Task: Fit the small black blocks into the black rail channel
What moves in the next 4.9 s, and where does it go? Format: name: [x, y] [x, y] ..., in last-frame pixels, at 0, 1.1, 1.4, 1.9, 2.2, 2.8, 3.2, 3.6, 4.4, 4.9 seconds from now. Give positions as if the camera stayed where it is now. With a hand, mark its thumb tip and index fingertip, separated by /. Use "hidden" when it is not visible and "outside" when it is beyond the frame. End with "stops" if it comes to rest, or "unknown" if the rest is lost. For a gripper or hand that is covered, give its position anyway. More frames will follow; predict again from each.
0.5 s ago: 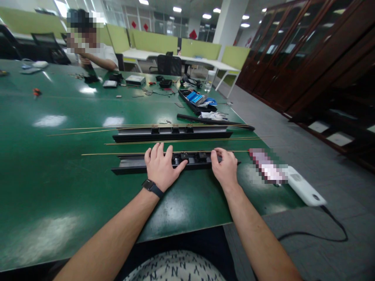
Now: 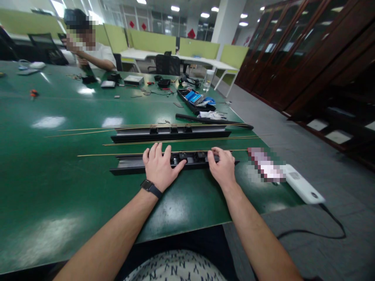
left hand: [184, 160]/[171, 147] [182, 160]/[172, 147] [178, 159]/[171, 147] [176, 156]/[171, 147] stops

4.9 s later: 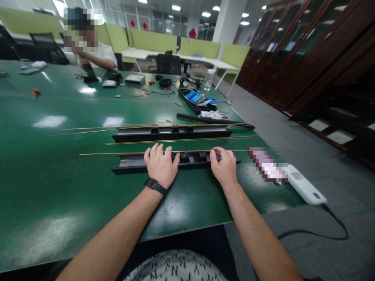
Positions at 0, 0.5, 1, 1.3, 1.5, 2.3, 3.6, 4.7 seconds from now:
left hand: [177, 154]/[172, 149] [178, 155]/[173, 149] [185, 158]/[172, 148] [185, 158]/[172, 147] [185, 158]/[172, 146] [185, 159]/[172, 145] [182, 160]/[177, 150] [184, 160]/[182, 152]

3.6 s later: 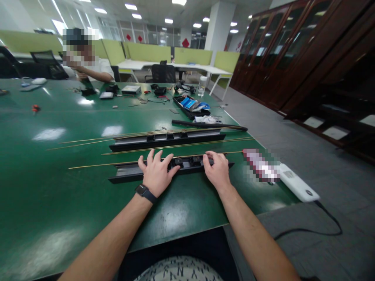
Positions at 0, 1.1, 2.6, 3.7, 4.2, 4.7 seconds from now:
left hand: [177, 166]/[172, 156] [179, 165]/[178, 157] [179, 175]/[172, 160] [180, 176]/[173, 162] [181, 178]/[173, 161] [183, 176]/[174, 159]

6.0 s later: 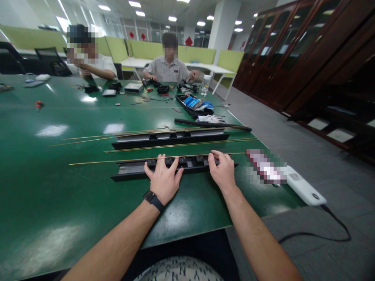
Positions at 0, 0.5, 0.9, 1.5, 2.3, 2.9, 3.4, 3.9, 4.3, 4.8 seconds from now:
long thin yellow stick: [186, 156] [183, 156] [181, 156] [178, 157] [176, 157] [172, 158] [169, 158] [165, 157] [164, 158] [162, 158]

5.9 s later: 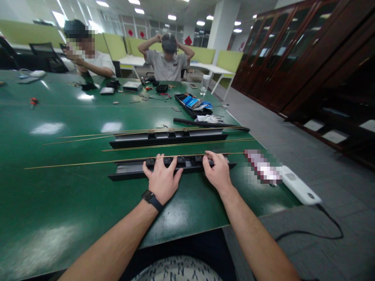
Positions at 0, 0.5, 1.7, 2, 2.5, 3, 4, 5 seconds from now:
long thin yellow stick: [155, 158] [152, 158] [149, 159] [147, 159] [145, 160] [142, 160] [138, 159] [134, 159]

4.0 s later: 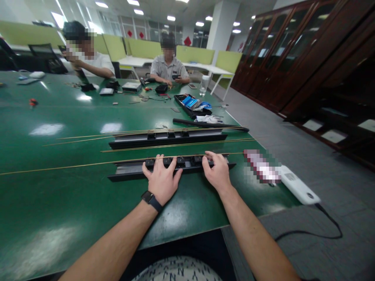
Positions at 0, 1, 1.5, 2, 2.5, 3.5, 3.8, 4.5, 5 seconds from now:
long thin yellow stick: [138, 160] [134, 160] [140, 160] [141, 159] [134, 160] [126, 161] [124, 162] [124, 162] [128, 161]

